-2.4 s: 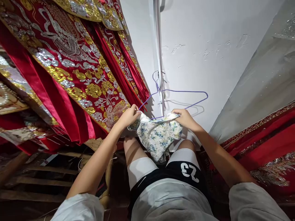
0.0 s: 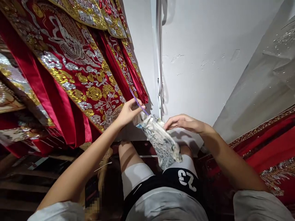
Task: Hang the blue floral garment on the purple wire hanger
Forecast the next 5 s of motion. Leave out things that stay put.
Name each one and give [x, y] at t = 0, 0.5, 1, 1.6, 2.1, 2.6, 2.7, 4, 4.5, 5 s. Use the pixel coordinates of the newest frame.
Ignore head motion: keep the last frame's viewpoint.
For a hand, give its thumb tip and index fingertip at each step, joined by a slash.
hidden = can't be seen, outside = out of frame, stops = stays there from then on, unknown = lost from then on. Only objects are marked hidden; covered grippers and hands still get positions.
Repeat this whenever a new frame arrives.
blue floral garment: [162, 142] [164, 181] [146, 143] [159, 131] [158, 130] [163, 128] [165, 128] [161, 129] [165, 136] [166, 142]
purple wire hanger: [142, 109] [160, 142] [162, 111] [160, 99] [161, 102] stops
left hand: [146, 106]/[142, 106] [169, 145]/[161, 141] [161, 114]/[163, 108] [152, 138]/[149, 134] [152, 147]/[150, 145] [158, 148]/[153, 142] [163, 145]/[157, 137] [134, 102]/[135, 104] [139, 127]/[139, 130] [175, 142]/[179, 137]
right hand: [173, 123]/[163, 126] [156, 141]/[156, 122] [177, 122]/[183, 104] [173, 120]/[172, 102] [163, 134]/[170, 139] [158, 143]/[163, 151] [159, 143]/[164, 149] [164, 123]/[166, 129] [163, 140]/[164, 147] [171, 128]/[163, 125]

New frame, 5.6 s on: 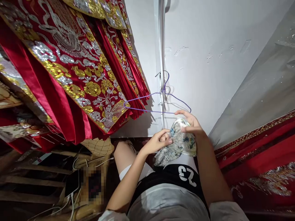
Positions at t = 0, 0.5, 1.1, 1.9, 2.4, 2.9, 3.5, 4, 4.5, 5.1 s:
blue floral garment: [177, 142] [167, 140] [163, 133] [169, 132] [169, 133] [184, 127] [161, 171] [151, 174] [137, 143] [160, 131]
purple wire hanger: [160, 101] [160, 101] [160, 101] [164, 100] [163, 99] [184, 80] hidden [144, 139] [138, 105] [159, 98]
left hand: [174, 141]/[172, 136] [158, 139]/[155, 139] [137, 117]/[136, 118] [140, 99]/[141, 98] [142, 104]/[141, 100] [155, 98]/[153, 88] [142, 102]/[145, 119] [123, 82]/[121, 112] [93, 89]/[117, 93] [136, 120]/[132, 111]
right hand: [178, 133]/[172, 117] [170, 117]/[167, 105] [186, 118]/[182, 119] [193, 113]/[195, 119] [198, 105]/[185, 111] [216, 106]/[213, 113] [163, 149]/[158, 139] [148, 126]/[145, 110] [160, 108]/[157, 95] [176, 115]/[178, 96]

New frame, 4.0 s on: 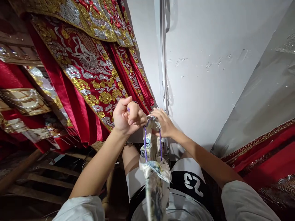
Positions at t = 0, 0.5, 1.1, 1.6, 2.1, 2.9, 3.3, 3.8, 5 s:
blue floral garment: [154, 175] [142, 146] [164, 135] [164, 132] [165, 131] [164, 132] [164, 133] [165, 131] [171, 152]
purple wire hanger: [146, 136] [143, 111] [161, 105] [159, 105] stops
left hand: [131, 92]/[129, 117] [107, 99]/[126, 101] [141, 124]/[138, 117] [143, 128]/[141, 122] [157, 142]/[155, 137] [164, 146]/[163, 149] [163, 112]/[163, 108] [129, 124]/[130, 128] [168, 138]/[171, 143]
right hand: [152, 130]/[149, 115] [164, 113]/[161, 102] [179, 119]/[181, 102] [169, 129]/[173, 130] [165, 138]/[168, 147] [159, 108]/[159, 114] [165, 109]/[165, 116] [167, 138]/[169, 144] [172, 141]/[173, 140]

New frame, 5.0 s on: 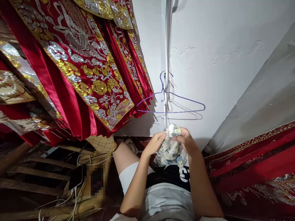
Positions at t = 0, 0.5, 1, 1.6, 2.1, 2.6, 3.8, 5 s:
blue floral garment: [170, 149] [163, 139] [163, 133] [168, 132] [170, 130] [172, 129] [156, 128] [157, 128]
purple wire hanger: [168, 102] [168, 102] [168, 102] [165, 98] [163, 97] [162, 96] [181, 95] [167, 99]
left hand: [167, 134]/[170, 139] [153, 133]/[152, 136] [140, 123]/[137, 125] [141, 107]/[145, 105] [136, 102]/[136, 100] [141, 100]/[144, 98] [139, 111]/[142, 111] [142, 142]/[137, 139]
right hand: [171, 138]/[172, 136] [173, 114]/[170, 114] [180, 113]/[184, 118] [190, 111]/[204, 96] [195, 112]/[200, 112] [206, 98]/[195, 104] [185, 115]/[196, 99] [162, 132]/[163, 141]

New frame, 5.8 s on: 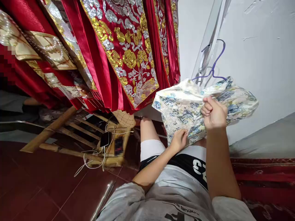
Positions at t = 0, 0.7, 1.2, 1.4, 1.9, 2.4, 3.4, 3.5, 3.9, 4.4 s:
blue floral garment: [196, 114] [192, 116] [193, 120] [196, 131] [195, 139] [179, 130] [180, 124] [179, 126] [197, 124] [194, 121]
purple wire hanger: [211, 79] [211, 79] [211, 79] [211, 79] [211, 79] [211, 79] [215, 92] [214, 93] [203, 84] [202, 82]
left hand: [186, 135]/[188, 136] [189, 85]/[190, 86] [161, 109]/[161, 111] [179, 112]/[179, 116] [202, 114]/[208, 108] [160, 127]/[160, 129] [169, 94]/[175, 92] [170, 90]/[180, 86] [172, 84]/[175, 85] [175, 77]/[173, 77]
right hand: [206, 95]/[204, 101] [195, 108]/[197, 113] [183, 128]/[184, 134] [194, 118]/[188, 126] [194, 125]/[191, 122] [196, 104]/[196, 95] [207, 115]/[202, 113] [205, 117]/[202, 110] [242, 111]/[243, 106] [225, 91]/[221, 94]

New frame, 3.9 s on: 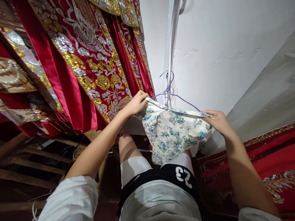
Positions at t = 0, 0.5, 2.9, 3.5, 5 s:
blue floral garment: [171, 132] [168, 130] [157, 125] [154, 126] [163, 126]
left hand: [147, 101]/[149, 101] [148, 95]/[147, 94] [149, 133]/[149, 132] [138, 133]/[135, 132] [161, 139]/[158, 141]
right hand: [199, 118]/[199, 113] [183, 104]/[182, 106] unknown

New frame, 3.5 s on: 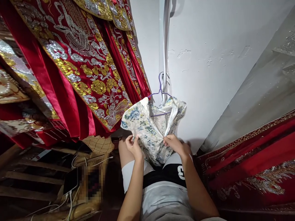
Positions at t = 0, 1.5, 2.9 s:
blue floral garment: [153, 128] [162, 127] [159, 122]
left hand: [138, 136]/[134, 135] [161, 140]/[159, 143] [118, 106]/[124, 110]
right hand: [163, 137]/[165, 144] [165, 105]/[164, 110] [164, 129]/[167, 134]

